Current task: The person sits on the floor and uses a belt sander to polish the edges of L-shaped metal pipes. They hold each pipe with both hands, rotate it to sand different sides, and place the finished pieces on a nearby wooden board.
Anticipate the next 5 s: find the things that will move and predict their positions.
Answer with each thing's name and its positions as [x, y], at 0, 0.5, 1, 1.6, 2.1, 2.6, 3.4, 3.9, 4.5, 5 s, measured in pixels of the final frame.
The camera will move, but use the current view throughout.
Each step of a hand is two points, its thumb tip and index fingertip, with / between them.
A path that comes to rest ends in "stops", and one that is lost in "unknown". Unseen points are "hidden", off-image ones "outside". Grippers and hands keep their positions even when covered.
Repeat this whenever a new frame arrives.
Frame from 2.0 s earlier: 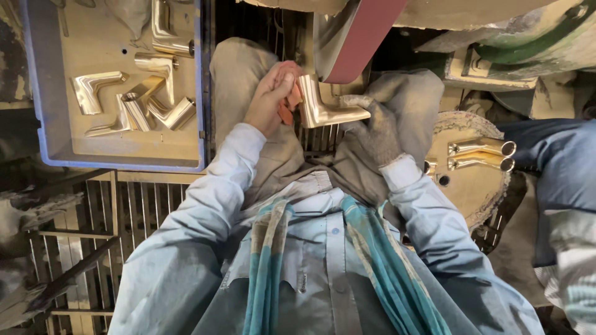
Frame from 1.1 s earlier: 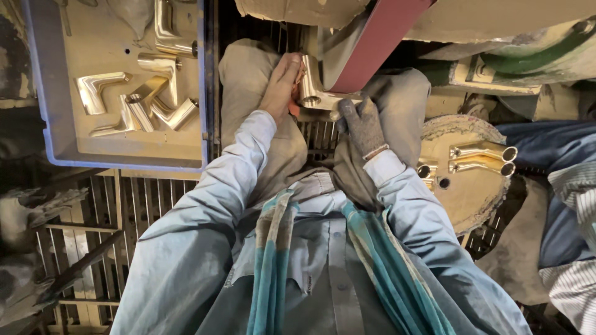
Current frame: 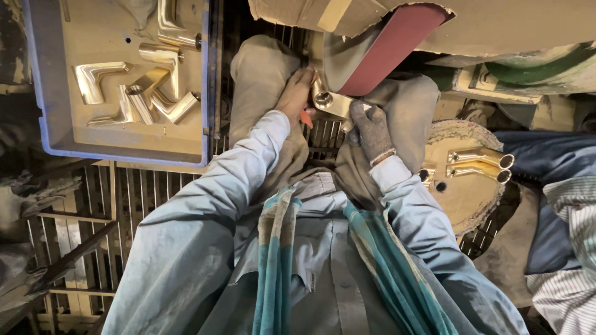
L-shaped brass pipe: [329, 100] [326, 102] [323, 101] [326, 102] [332, 100] [324, 107] [324, 101] [325, 100] [337, 97] [345, 139]
orange rag: [305, 114] [304, 111] [304, 108] [306, 113] [310, 114] [301, 96] [304, 108] [305, 114] [312, 113] [307, 115]
left hand: [310, 70]/[318, 75] [308, 62]/[316, 67] [305, 60]/[313, 59] [306, 65]/[315, 73] [309, 70]/[320, 78] [301, 70]/[310, 71] [304, 60]/[315, 65] [305, 66]/[314, 73] [315, 72]/[325, 82] [309, 105]/[319, 92]
right hand: [354, 104]/[345, 113] [352, 103]/[346, 111] [353, 103]/[349, 104] [353, 100]/[347, 108] [358, 99]/[351, 112] [349, 116]/[356, 106] [352, 103]/[348, 104] [351, 99]/[344, 109] [362, 98]/[357, 109] [374, 144]/[386, 113]

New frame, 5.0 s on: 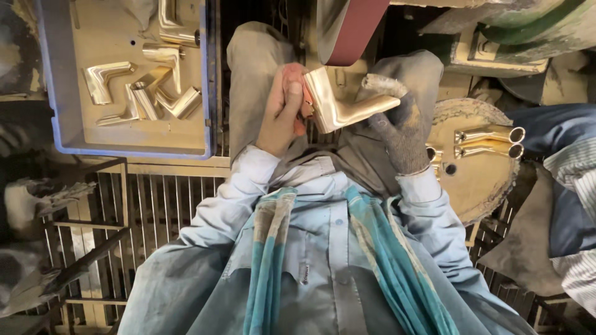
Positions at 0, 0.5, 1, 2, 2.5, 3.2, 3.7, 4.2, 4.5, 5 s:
L-shaped brass pipe: [337, 112] [325, 87] [321, 81] [331, 87] [350, 105] [328, 90] [321, 81] [324, 83] [329, 83] [347, 112]
orange rag: [298, 91] [296, 68] [299, 81] [305, 108] [304, 85] [299, 73] [298, 90] [303, 100] [307, 101] [313, 101]
left hand: [298, 80]/[308, 68] [293, 46]/[303, 40] [296, 45]/[305, 50] [310, 67]/[322, 78] [304, 87]/[305, 67] [297, 52]/[306, 53] [296, 43]/[306, 44] [302, 51]/[312, 58] [303, 54]/[315, 63] [310, 88]/[315, 78]
right hand: [367, 113]/[377, 81] [359, 87]/[359, 75] [349, 77]/[346, 89] [357, 72]/[355, 80] [387, 100]/[394, 71] [364, 85]/[360, 76] [351, 79]/[346, 87] [354, 75]/[346, 91] [356, 73]/[347, 88] [388, 102]/[388, 90]

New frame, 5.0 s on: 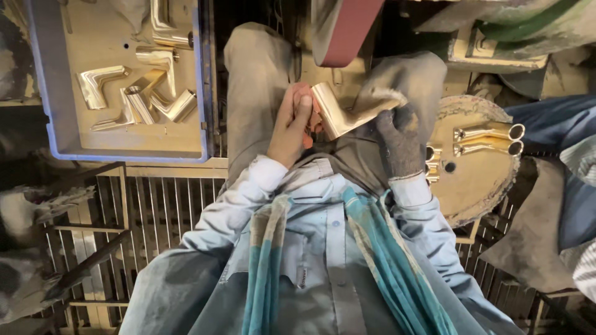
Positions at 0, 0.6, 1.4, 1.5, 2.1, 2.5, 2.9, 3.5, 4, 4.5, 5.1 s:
L-shaped brass pipe: [342, 122] [363, 145] [352, 93] [352, 88] [343, 83] [340, 89] [332, 91] [328, 91] [333, 87] [327, 91] [324, 91]
orange rag: [308, 112] [309, 114] [301, 92] [301, 89] [299, 84] [301, 88] [300, 88] [295, 92] [300, 95] [297, 106] [294, 114]
left hand: [305, 99]/[310, 89] [304, 103]/[316, 95] [311, 92]/[310, 76] [310, 89]/[310, 74] [303, 80]/[304, 76] [300, 74]/[303, 79] [297, 71]/[302, 76] [291, 72]/[298, 85] [296, 76]/[301, 82] [294, 78]/[300, 84] [289, 80]/[298, 88]
right hand: [382, 112]/[383, 99] [386, 126]/[368, 107] [378, 79]/[389, 48] [381, 67]/[389, 37] [368, 46]/[359, 36] [364, 51]/[352, 57] [348, 62]/[344, 63] [353, 66]/[341, 75] [358, 51]/[346, 53] [352, 56]/[341, 66] [335, 71]/[332, 79]

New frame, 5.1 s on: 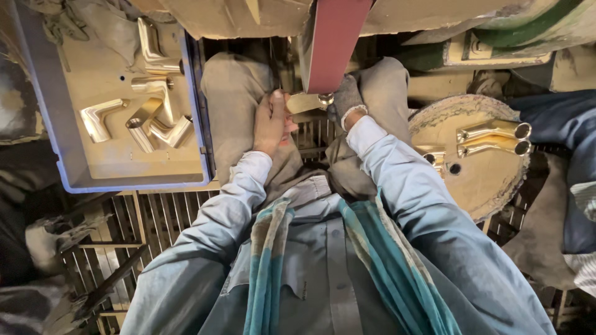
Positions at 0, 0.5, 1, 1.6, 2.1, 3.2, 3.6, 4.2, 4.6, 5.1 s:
L-shaped brass pipe: [314, 100] [322, 99] [334, 96] [320, 100] [313, 98] [361, 133] [359, 136] [283, 132] [176, 115] [176, 115]
orange rag: [286, 126] [285, 114] [291, 104] [292, 115] [286, 118] [299, 145] [298, 148] [234, 161] [94, 170] [125, 149]
left hand: [278, 94]/[288, 99] [280, 93]/[288, 104] [293, 91]/[297, 93] [285, 93]/[293, 100] [279, 92]/[289, 99] [309, 145]/[308, 132] [306, 148]/[305, 132] [236, 146]/[233, 139] [100, 154]/[78, 156] [101, 139]/[90, 138]
right hand: [323, 80]/[320, 87] [345, 66]/[334, 74] [358, 58]/[345, 57] [340, 68]/[331, 78] [331, 75]/[323, 84] [383, 116]/[394, 93] [393, 112]/[389, 84] [357, 137]/[349, 113] [376, 143]/[378, 131] [413, 202]/[435, 197]

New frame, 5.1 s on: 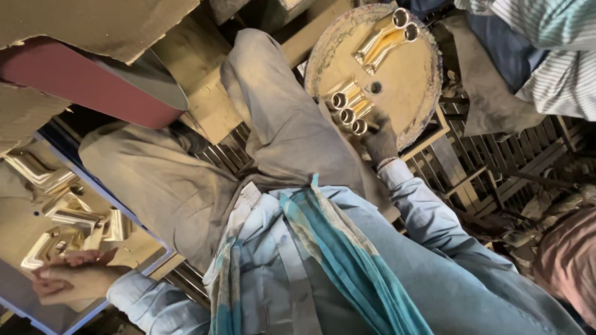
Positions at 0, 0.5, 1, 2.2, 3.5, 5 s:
orange rag: [70, 263] [125, 165] [135, 158] [200, 158] [243, 178] [237, 178]
L-shaped brass pipe: [363, 125] [373, 120] [418, 100] [254, 156] [329, 120] [340, 106]
left hand: [37, 272]/[30, 277] [137, 160]/[129, 153] [125, 158]/[116, 152] [201, 160]/[195, 139] [237, 153]/[241, 148] [234, 153]/[239, 160]
right hand: [357, 130]/[373, 112] [349, 133]/[363, 118] [415, 108]/[413, 100] [263, 162]/[249, 152] [274, 138]/[257, 125] [283, 133]/[271, 123]

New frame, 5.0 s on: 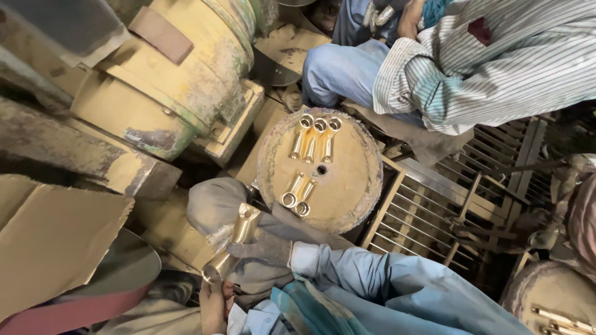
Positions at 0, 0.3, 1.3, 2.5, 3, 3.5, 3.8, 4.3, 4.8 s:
orange rag: [226, 296] [228, 276] outside outside [177, 310] [190, 311] [187, 304] [178, 286] [187, 285]
L-shaped brass pipe: [233, 244] [236, 227] [240, 214] [236, 208] [226, 248] [216, 266] [200, 256] [180, 245] [179, 240]
left hand: [215, 274]/[222, 277] [219, 260]/[224, 261] outside outside [160, 312]/[162, 297] [176, 304]/[180, 285] [165, 295]/[171, 278] [155, 274]/[165, 264] [155, 270]/[165, 265]
right hand: [231, 252]/[222, 246] [237, 238]/[228, 232] [243, 205]/[223, 211] [239, 220]/[227, 206] [230, 264]/[216, 244] [228, 269]/[206, 258] [200, 242]/[188, 241] [192, 244]/[164, 239] [188, 248]/[168, 238]

